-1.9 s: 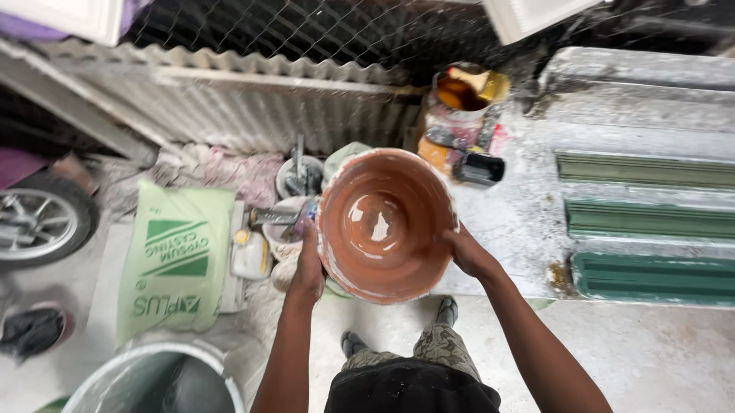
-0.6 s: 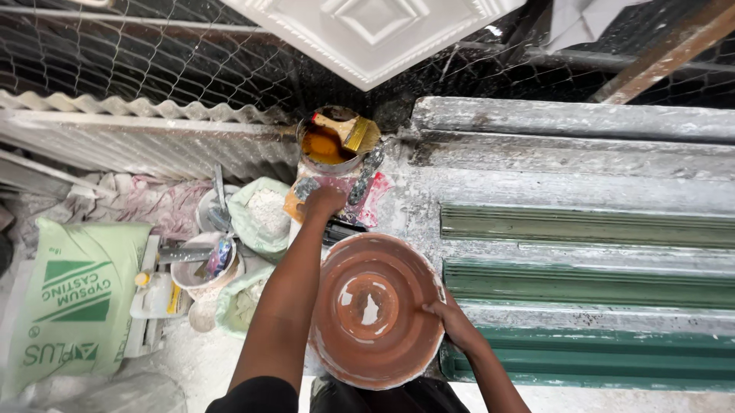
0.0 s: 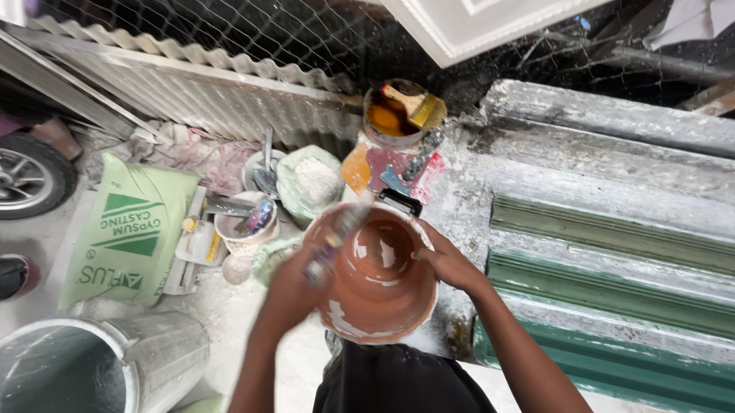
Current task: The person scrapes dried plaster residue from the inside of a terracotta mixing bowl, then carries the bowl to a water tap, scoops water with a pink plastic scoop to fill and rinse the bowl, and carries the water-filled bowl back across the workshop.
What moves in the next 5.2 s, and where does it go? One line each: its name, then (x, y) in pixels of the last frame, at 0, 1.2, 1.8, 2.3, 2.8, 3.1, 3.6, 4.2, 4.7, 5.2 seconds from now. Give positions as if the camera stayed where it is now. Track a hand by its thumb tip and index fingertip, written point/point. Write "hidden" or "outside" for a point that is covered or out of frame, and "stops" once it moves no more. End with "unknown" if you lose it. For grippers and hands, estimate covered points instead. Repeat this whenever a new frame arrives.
terracotta mixing bowl: (370, 273) (339, 281) (335, 276) (335, 275) (339, 275) (335, 280) (344, 280) (344, 286) (343, 286) (345, 269)
purple-handled metal scraper: (334, 244) (350, 280) hidden hidden (345, 242) hidden hidden hidden hidden (333, 328)
left hand: (328, 274)/(325, 237) (349, 286)/(349, 278) (336, 257)/(334, 258) (335, 265)/(335, 268) (343, 263)/(340, 265) (340, 260)/(338, 258) (375, 270)/(374, 284) (377, 284)/(380, 297) (378, 292)/(379, 299) (331, 360)/(325, 320)
right hand: (417, 256)/(413, 220) (355, 254)/(330, 220) (349, 246)/(341, 212) (354, 247)/(343, 212) (352, 245)/(345, 214) (342, 247)/(332, 218) (350, 249)/(343, 218) (357, 260)/(341, 226) (357, 259)/(343, 227) (366, 237)/(366, 210)

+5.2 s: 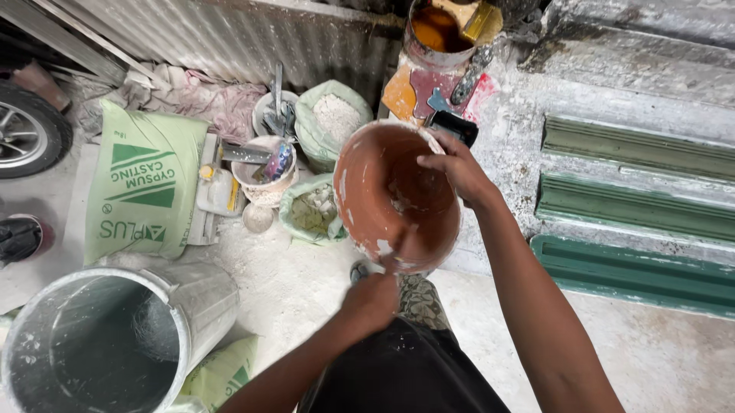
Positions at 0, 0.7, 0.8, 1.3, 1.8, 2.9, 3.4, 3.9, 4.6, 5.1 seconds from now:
terracotta mixing bowl: (397, 197) (397, 191) (390, 191) (392, 194) (400, 204) (488, 263) (477, 259) (378, 251) (289, 183) (327, 159)
purple-handled metal scraper: (393, 254) (392, 257) (353, 226) (340, 207) (360, 181) (408, 146) (428, 135) (416, 122) stops
left hand: (391, 285)/(380, 249) (375, 275)/(381, 253) (344, 238)/(346, 230) (327, 211)/(341, 196) (322, 192)/(342, 178) (398, 179)/(391, 152) (422, 149)/(416, 119) (314, 236)/(336, 226) (222, 210)/(223, 196) (319, 203)/(267, 167)
right hand: (420, 161)/(416, 133) (426, 157)/(419, 131) (423, 162)/(413, 137) (420, 163)/(409, 134) (432, 177)/(411, 142) (539, 305)/(539, 289) (543, 295)/(542, 274) (455, 207)/(422, 217) (346, 172)/(326, 168) (388, 145)/(368, 146)

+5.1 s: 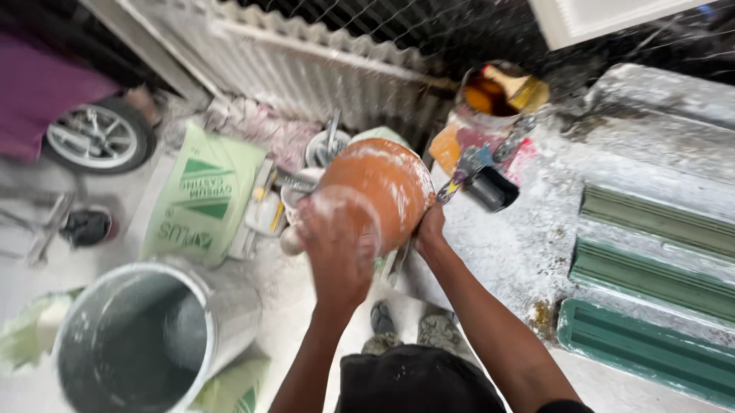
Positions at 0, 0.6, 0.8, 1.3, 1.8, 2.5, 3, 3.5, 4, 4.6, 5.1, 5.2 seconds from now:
terracotta mixing bowl: (373, 200) (487, 249) (522, 268) (503, 269) (493, 252) (487, 253) (489, 249) (502, 230) (479, 240) stops
wide paintbrush with wooden handle: (516, 88) (516, 88) (516, 88) (516, 88) (516, 88) (493, 74) (485, 84) (488, 131) (466, 187) (445, 241) (469, 253) (474, 255)
small black rectangular container: (491, 189) (491, 189) (486, 187) (486, 147) stops
left hand: (366, 237)/(328, 200) (412, 206)/(429, 211) (466, 202)/(474, 183) (468, 168)/(468, 164) (475, 131)/(474, 114) (496, 84)/(487, 79) (487, 94)/(492, 81) (480, 124)/(483, 116) (497, 247)/(494, 236) (457, 250)/(458, 244) (467, 244)/(467, 237) (481, 265)/(483, 238)
right hand: (432, 195)/(412, 192) (541, 279)/(549, 249) (577, 302)/(579, 270) (568, 285)/(566, 257) (556, 262)/(559, 247) (548, 261)/(547, 249) (550, 256)/(544, 242) (553, 270)/(549, 257) (512, 304)/(542, 270) (498, 306)/(530, 283) (505, 307)/(538, 267) (496, 309)/(536, 272)

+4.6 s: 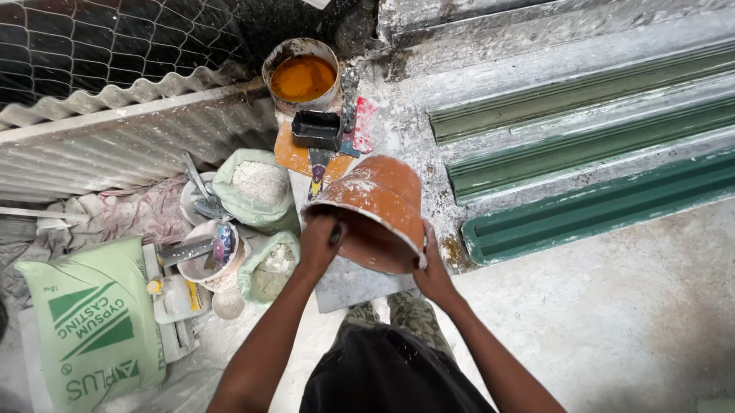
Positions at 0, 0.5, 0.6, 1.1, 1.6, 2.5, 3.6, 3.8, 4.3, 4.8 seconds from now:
terracotta mixing bowl: (367, 215) (367, 216) (366, 217) (369, 218) (391, 221) (372, 219) (386, 220) (375, 216) stops
wide paintbrush with wooden handle: (336, 233) (363, 230) (368, 229) (370, 269) (375, 241) (337, 249) (364, 252) (358, 264) (374, 226) (383, 258)
left hand: (355, 232)/(353, 225) (361, 219)/(359, 212) (381, 232)/(370, 208) (379, 264)/(377, 248) (380, 249)/(376, 239) (354, 247)/(346, 229) (377, 254)/(375, 242) (367, 250)/(362, 232) (400, 219)/(391, 214) (381, 245)/(376, 231)
right hand: (413, 258)/(426, 222) (416, 259)/(421, 208) (410, 265)/(422, 214) (411, 267)/(431, 231) (432, 258)/(445, 201) (411, 271)/(435, 238) (410, 270)/(408, 264) (407, 263)/(416, 246) (419, 256)/(432, 209) (415, 261)/(438, 224)

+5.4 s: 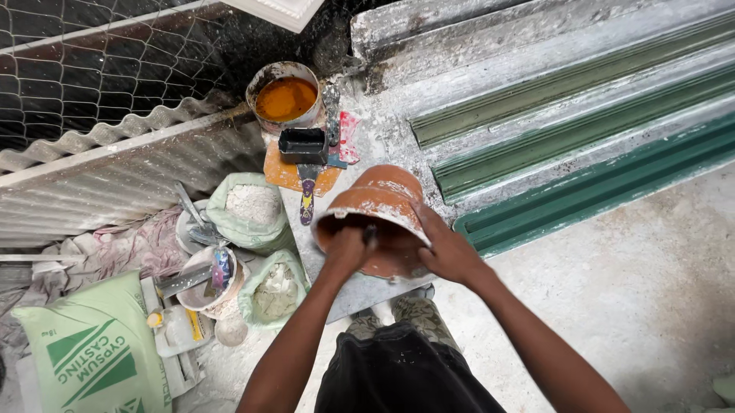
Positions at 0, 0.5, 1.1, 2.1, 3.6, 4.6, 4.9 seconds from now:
terracotta mixing bowl: (374, 223) (369, 226) (368, 237) (357, 248) (345, 245) (356, 237) (367, 238)
wide paintbrush with wooden handle: (370, 235) (349, 243) (368, 257) (361, 257) (366, 252) (344, 256) (352, 192)
left hand: (373, 242)/(363, 237) (359, 241)/(357, 242) (388, 257)/(384, 244) (379, 238)/(383, 220) (365, 238)/(367, 230) (339, 269)/(340, 250) (370, 196)/(379, 196)
right hand: (426, 251)/(420, 203) (419, 271)/(428, 227) (418, 241)/(423, 212) (352, 213)/(341, 194) (326, 197)/(330, 186) (374, 170)/(362, 176) (406, 184)/(390, 190)

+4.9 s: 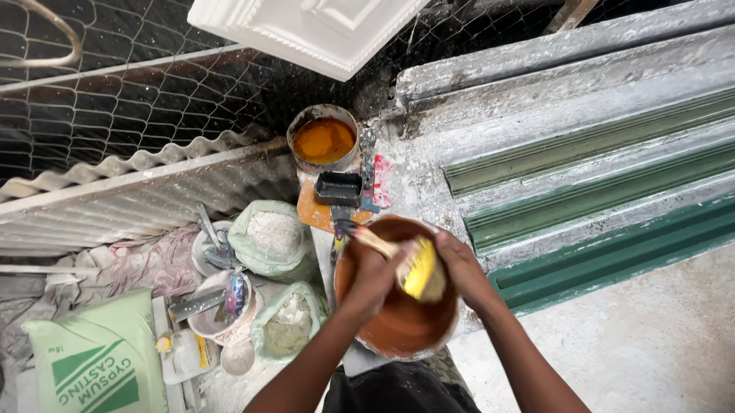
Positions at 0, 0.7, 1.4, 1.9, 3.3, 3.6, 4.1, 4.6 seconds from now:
terracotta mixing bowl: (397, 288) (442, 298) (496, 325) outside outside outside outside outside
wide paintbrush with wooden handle: (399, 255) (337, 130) (381, 138) hidden hidden hidden hidden hidden
left hand: (405, 248)/(413, 247) (343, 131)/(348, 132) (469, 253)/(473, 245) (734, 361)/(719, 340) outside outside outside outside
right hand: (441, 236)/(422, 239) (495, 272)/(485, 275) (547, 350)/(531, 330) outside outside outside outside outside

